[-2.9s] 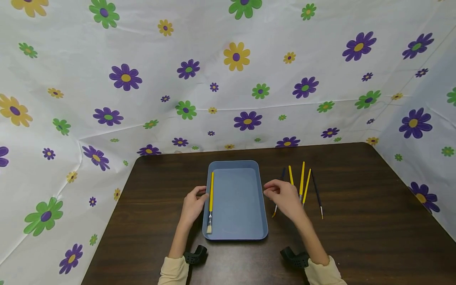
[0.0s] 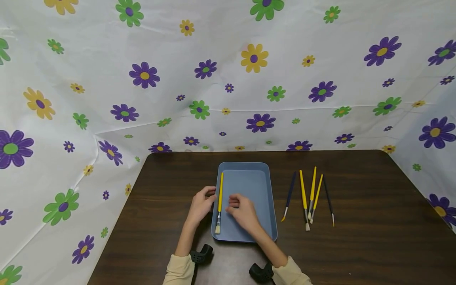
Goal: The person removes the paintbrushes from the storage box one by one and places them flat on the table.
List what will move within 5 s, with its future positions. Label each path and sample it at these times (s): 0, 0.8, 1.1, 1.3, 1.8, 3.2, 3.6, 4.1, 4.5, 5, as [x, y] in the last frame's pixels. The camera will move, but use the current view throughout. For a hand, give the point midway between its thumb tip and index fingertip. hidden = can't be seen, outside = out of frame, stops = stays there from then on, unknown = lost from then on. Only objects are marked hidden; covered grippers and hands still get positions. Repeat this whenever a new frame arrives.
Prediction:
large yellow flat paintbrush: [220, 203] [220, 203] [220, 203] [220, 203] [219, 204] [227, 196] [250, 181] [278, 174] [296, 173] [311, 182]
right hand: [230, 205] [223, 206] [223, 206] [223, 205] [220, 207] [230, 198] [253, 184] [282, 177] [299, 178] [317, 185]

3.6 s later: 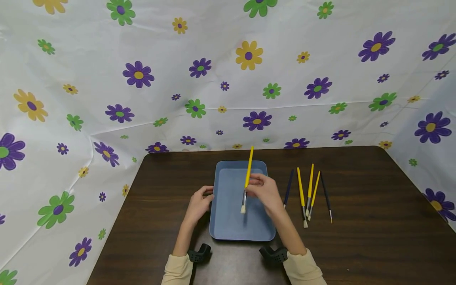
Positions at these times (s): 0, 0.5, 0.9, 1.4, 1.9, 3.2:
large yellow flat paintbrush: [247, 180] [275, 172] [293, 171] [308, 180] [320, 188] hidden
right hand: [250, 183] [279, 175] [296, 175] [314, 182] [328, 190] unknown

